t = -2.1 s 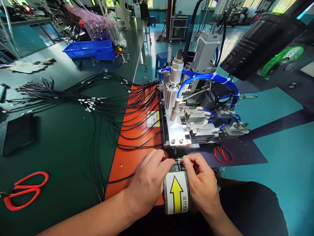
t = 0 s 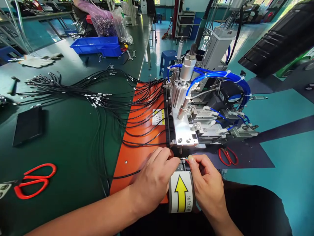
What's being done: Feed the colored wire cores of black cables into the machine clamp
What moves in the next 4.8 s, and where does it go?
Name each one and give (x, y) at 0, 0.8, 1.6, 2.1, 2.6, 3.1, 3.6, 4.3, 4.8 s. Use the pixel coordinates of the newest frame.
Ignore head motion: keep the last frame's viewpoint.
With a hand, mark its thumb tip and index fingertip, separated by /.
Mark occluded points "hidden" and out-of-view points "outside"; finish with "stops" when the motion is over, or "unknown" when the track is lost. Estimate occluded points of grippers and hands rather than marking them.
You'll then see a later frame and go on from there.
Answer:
left hand: (171, 168)/(180, 165) (171, 167)/(180, 164) (176, 169)/(183, 161) (177, 172)/(185, 160) (177, 172)/(185, 161) (177, 172)/(185, 160) (177, 171)/(185, 161) (174, 172)/(185, 161) (172, 166)/(176, 165)

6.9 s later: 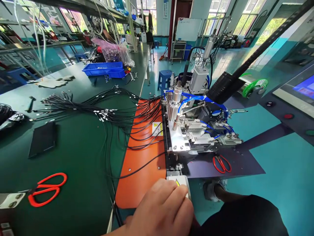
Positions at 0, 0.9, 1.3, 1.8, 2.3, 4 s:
left hand: (182, 206)/(186, 208) (184, 187)/(189, 189) (180, 178)/(183, 181) (178, 175)/(179, 179) (177, 173)/(177, 179) unknown

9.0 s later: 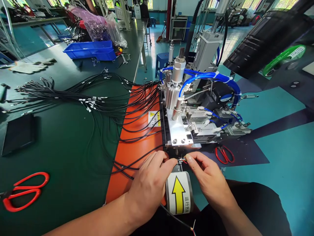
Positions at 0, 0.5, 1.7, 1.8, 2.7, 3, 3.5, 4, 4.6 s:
right hand: (187, 157)/(184, 161) (191, 159)/(189, 156) (193, 167)/(187, 160) (192, 167)/(187, 161) (185, 158)/(186, 162) (185, 157)/(184, 160) (185, 157)/(185, 163) (186, 163)/(185, 168) (187, 160)/(183, 157)

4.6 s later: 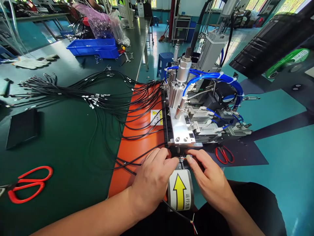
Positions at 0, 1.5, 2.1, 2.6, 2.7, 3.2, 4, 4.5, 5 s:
black cable with colored wire cores: (132, 164) (139, 153) stops
left hand: (171, 166)/(178, 162) (185, 195)/(189, 190) (179, 172)/(181, 174) (179, 174)/(181, 176) (179, 177)/(183, 178) (179, 172)/(178, 175) stops
right hand: (188, 158)/(184, 156) (194, 196)/(198, 209) (199, 178)/(194, 172) (192, 169)/(189, 177) (195, 170)/(193, 180) (199, 177)/(196, 166) (196, 181)/(191, 167) (198, 179)/(195, 165) (191, 178)/(188, 173)

